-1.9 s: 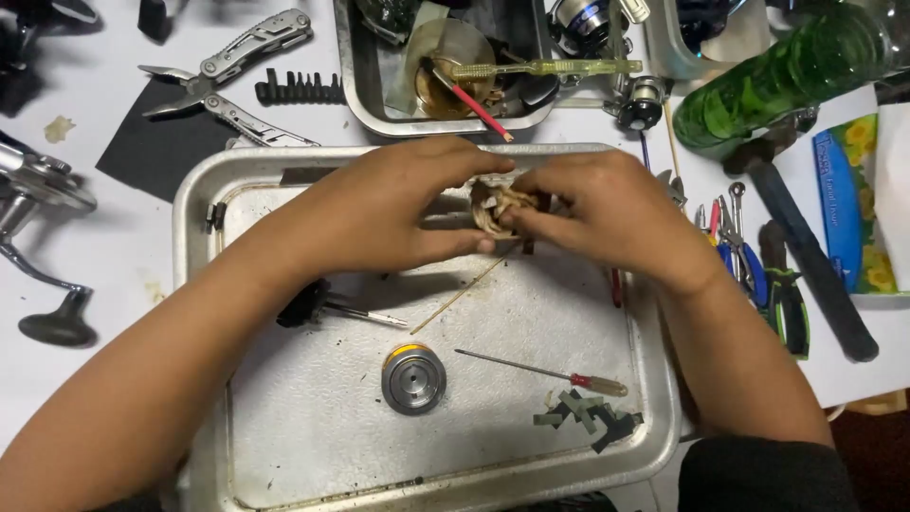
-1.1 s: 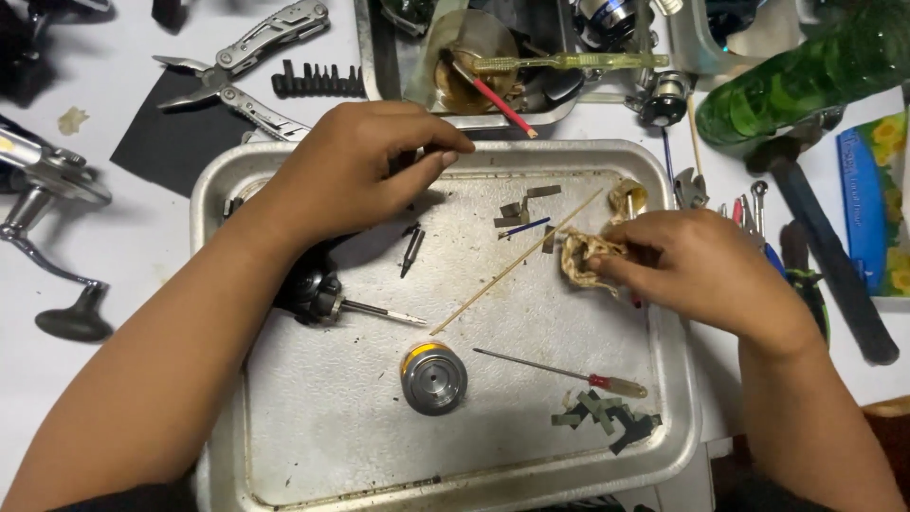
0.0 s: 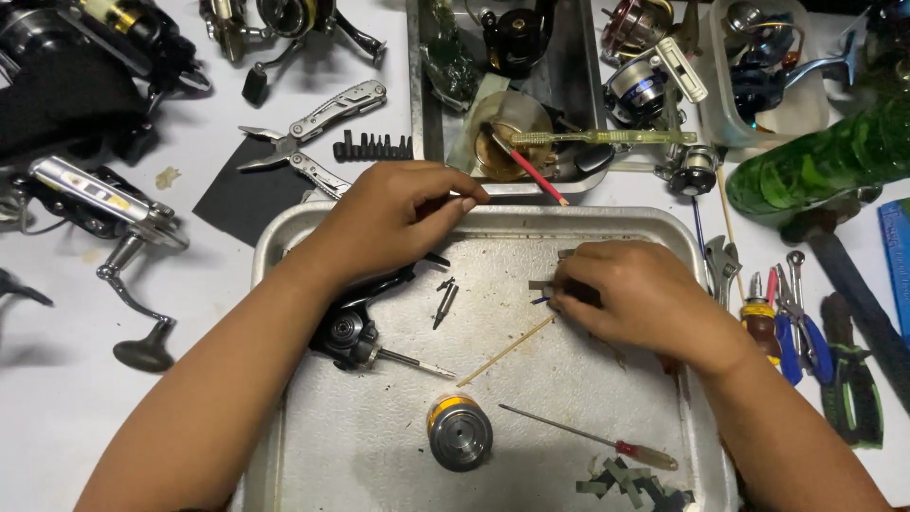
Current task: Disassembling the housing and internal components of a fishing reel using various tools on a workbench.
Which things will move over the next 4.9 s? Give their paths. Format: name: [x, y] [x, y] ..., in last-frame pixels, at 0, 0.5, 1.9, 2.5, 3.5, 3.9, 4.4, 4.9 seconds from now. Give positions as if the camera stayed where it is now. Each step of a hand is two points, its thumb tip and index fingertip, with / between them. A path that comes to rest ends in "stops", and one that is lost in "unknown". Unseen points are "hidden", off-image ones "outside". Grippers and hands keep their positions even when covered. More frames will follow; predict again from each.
silver and gold reel spool: [459, 431] [459, 431] [455, 440] [580, 283] [588, 245] [557, 29] [547, 54] [543, 69]
left hand: [465, 206]/[481, 200] [414, 170]/[425, 164] [379, 283]/[334, 296] [377, 287]/[388, 265] [372, 291]/[392, 271] [378, 285]/[390, 269] [378, 288]/[390, 262] [378, 274]/[395, 271]
right hand: [561, 306]/[559, 284] [572, 283]/[575, 263] [460, 498]/[435, 417] [607, 292]/[588, 233] [610, 248]/[598, 189] [560, 45]/outside [545, 71]/[540, 28] [617, 33]/outside

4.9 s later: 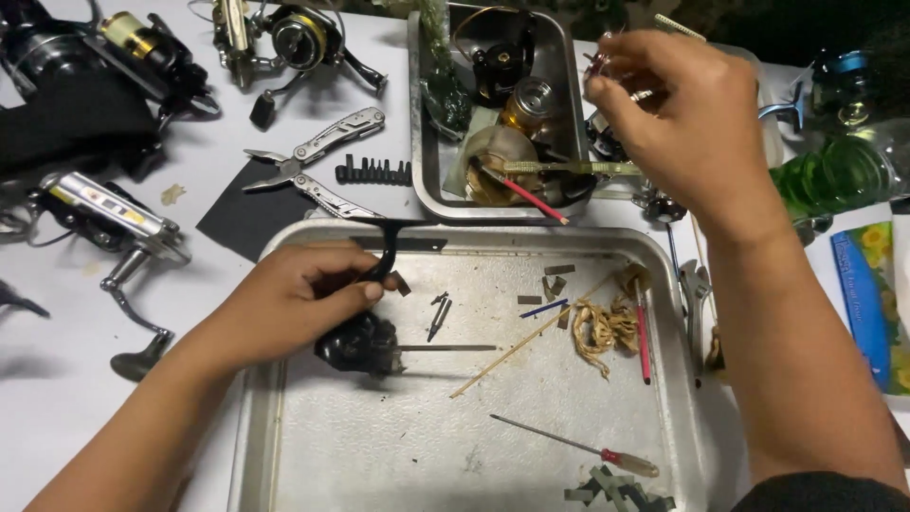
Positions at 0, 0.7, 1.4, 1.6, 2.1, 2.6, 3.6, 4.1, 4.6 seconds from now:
crumpled stained rag: [603, 330] [603, 330] [603, 330] [603, 330] [603, 330] [603, 330] [603, 330] [604, 331] [603, 303]
black fishing reel body with shaft: [357, 338] [468, 282] [456, 275] [455, 275] [471, 273] [441, 261] [472, 278] [436, 245] [429, 246]
left hand: [379, 288]/[395, 286] [471, 230]/[491, 226] [454, 246]/[474, 222] [459, 253]/[480, 219] [482, 296]/[495, 224] [441, 260]/[444, 171] [450, 284]/[485, 217] [428, 227]/[452, 178] [420, 219]/[430, 190]
right hand: [596, 82]/[600, 48] [562, 274]/[547, 254] [549, 242]/[538, 226] [549, 240]/[541, 224] [571, 266]/[565, 248] [556, 315]/[554, 244] [474, 295]/[472, 241] [604, 345]/[603, 295] [637, 375]/[639, 346]

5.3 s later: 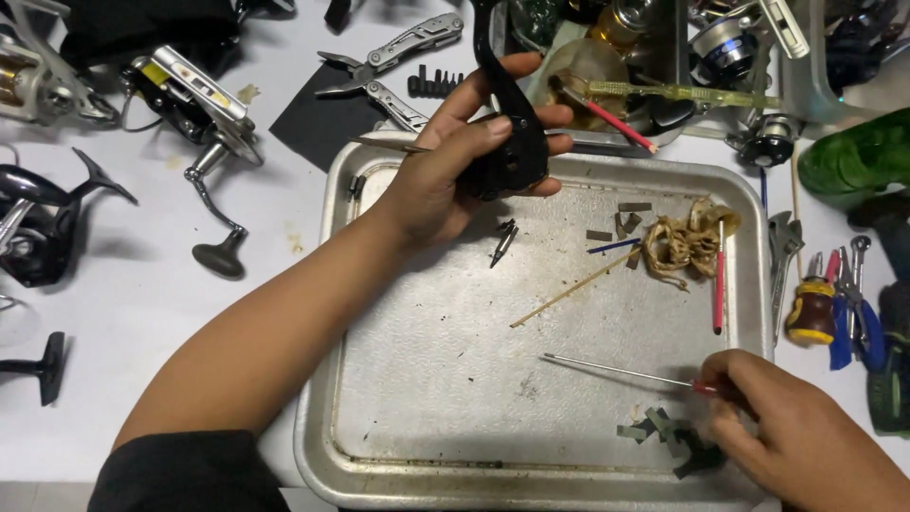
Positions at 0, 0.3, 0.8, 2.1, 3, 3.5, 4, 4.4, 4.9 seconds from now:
black fishing reel body with shaft: [509, 154] [524, 153] [521, 155] [528, 191] [540, 228] [533, 215] [521, 195] [516, 171] [480, 158]
long red-handled screwdriver: [658, 378] [677, 261] [629, 220] [644, 272] [623, 282] [668, 273] [643, 252] [663, 219] [633, 187]
left hand: [507, 126]/[532, 64] [536, 163]/[557, 89] [541, 183]/[563, 117] [568, 218]/[594, 154] [553, 236]/[604, 188] [550, 226]/[602, 174] [532, 207]/[584, 148] [545, 188]/[575, 124] [516, 189]/[525, 110]
right hand: [716, 409]/[707, 387] [714, 329]/[704, 283] [671, 289]/[659, 243] [682, 314]/[630, 268] [648, 332]/[620, 275] [714, 321]/[664, 299] [676, 301]/[664, 254] [691, 265]/[694, 231] [702, 200]/[666, 173]

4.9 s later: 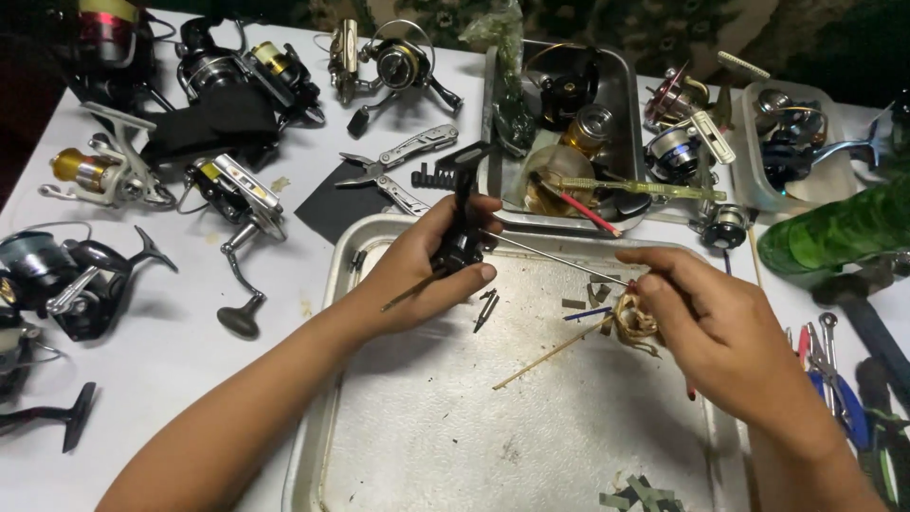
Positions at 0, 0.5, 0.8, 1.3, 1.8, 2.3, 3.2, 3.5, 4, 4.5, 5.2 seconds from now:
black fishing reel body with shaft: [461, 245] [459, 251] [462, 256] [462, 256] [462, 260] [465, 263] [468, 262] [468, 261] [454, 245] [455, 237] [460, 246]
long red-handled screwdriver: [586, 270] [587, 273] [594, 276] [587, 274] [576, 272] [601, 270] [517, 265] [507, 252] [556, 270] [607, 309] [583, 315]
left hand: [489, 270]/[498, 209] [478, 274]/[492, 222] [483, 280]/[494, 230] [484, 280]/[494, 228] [487, 282]/[497, 230] [477, 287]/[502, 244] [486, 286]/[503, 227] [487, 285]/[502, 226] [457, 235]/[469, 209] [472, 259]/[489, 208] [475, 271]/[492, 221]
right hand: [645, 282]/[619, 258] [639, 288]/[636, 252] [635, 295]/[643, 257] [619, 296]/[618, 274] [619, 280]/[616, 274] [645, 278]/[640, 269] [498, 277]/[493, 255] [497, 262]/[493, 251] [552, 286]/[551, 268] [650, 349]/[627, 319] [615, 348]/[592, 316]

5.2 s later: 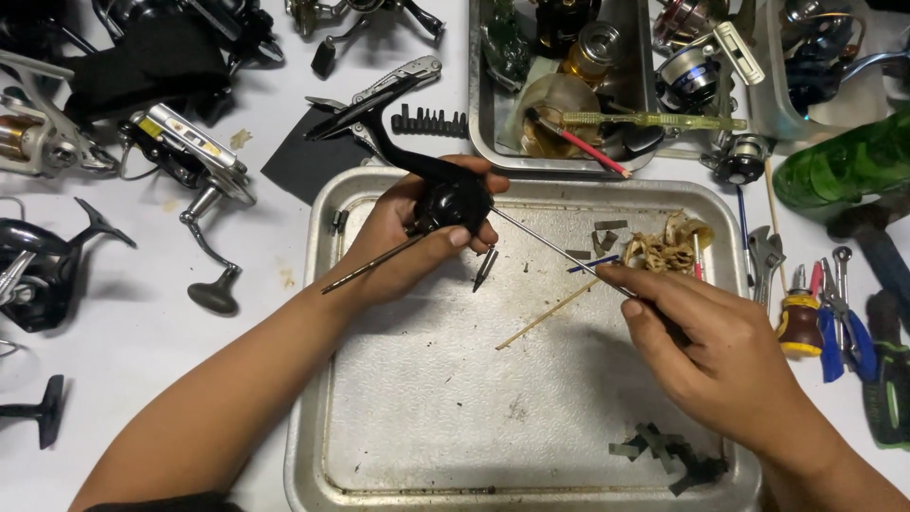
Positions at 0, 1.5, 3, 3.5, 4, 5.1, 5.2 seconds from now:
black fishing reel body with shaft: [452, 202] [461, 234] [453, 204] [457, 207] [459, 207] [461, 207] [468, 216]
long red-handled screwdriver: [594, 272] [578, 276] [590, 245] [603, 240] [601, 249] [614, 274] [614, 280]
left hand: [472, 231]/[488, 170] [491, 267]/[513, 208] [482, 231]/[483, 177] [485, 236]/[489, 181] [489, 238]/[493, 183] [477, 222]/[492, 182] [473, 227]/[499, 191]
right hand: [632, 307]/[605, 273] [622, 323]/[587, 277] [622, 275]/[632, 249] [633, 272]/[648, 234] [657, 271]/[654, 233] [640, 290]/[634, 275] [639, 298]/[632, 278]

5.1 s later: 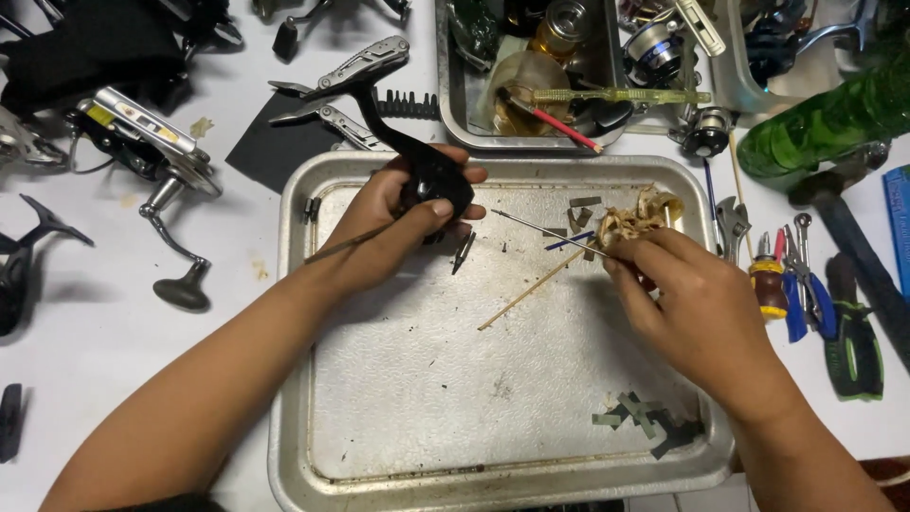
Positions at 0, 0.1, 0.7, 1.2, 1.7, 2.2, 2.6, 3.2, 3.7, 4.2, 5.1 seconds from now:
black fishing reel body with shaft: [435, 188] [443, 195] [457, 221] [460, 223] [429, 186] [429, 184] [431, 186] [429, 186] [432, 191] [424, 193] [421, 194]
long red-handled screwdriver: [590, 249] [590, 255] [598, 273] [630, 272] [579, 282] [551, 271] [552, 276] [541, 285] [539, 300] [519, 299] [568, 271]
left hand: [452, 201]/[466, 161] [448, 206]/[473, 170] [462, 236]/[486, 202] [465, 241]/[492, 212] [433, 184]/[453, 147] [439, 190]/[456, 129] [442, 194]/[460, 124] [436, 192]/[459, 127] [462, 219]/[472, 158] [458, 215]/[461, 166] [468, 231]/[452, 156]
right hand: [616, 263]/[609, 249] [615, 271]/[608, 252] [621, 289]/[615, 278] [651, 294]/[649, 282] [610, 315]/[598, 281] [580, 298]/[563, 272] [581, 305]/[559, 268] [569, 322]/[547, 280] [550, 315]/[502, 270] [521, 314]/[485, 261] [583, 280]/[564, 283]

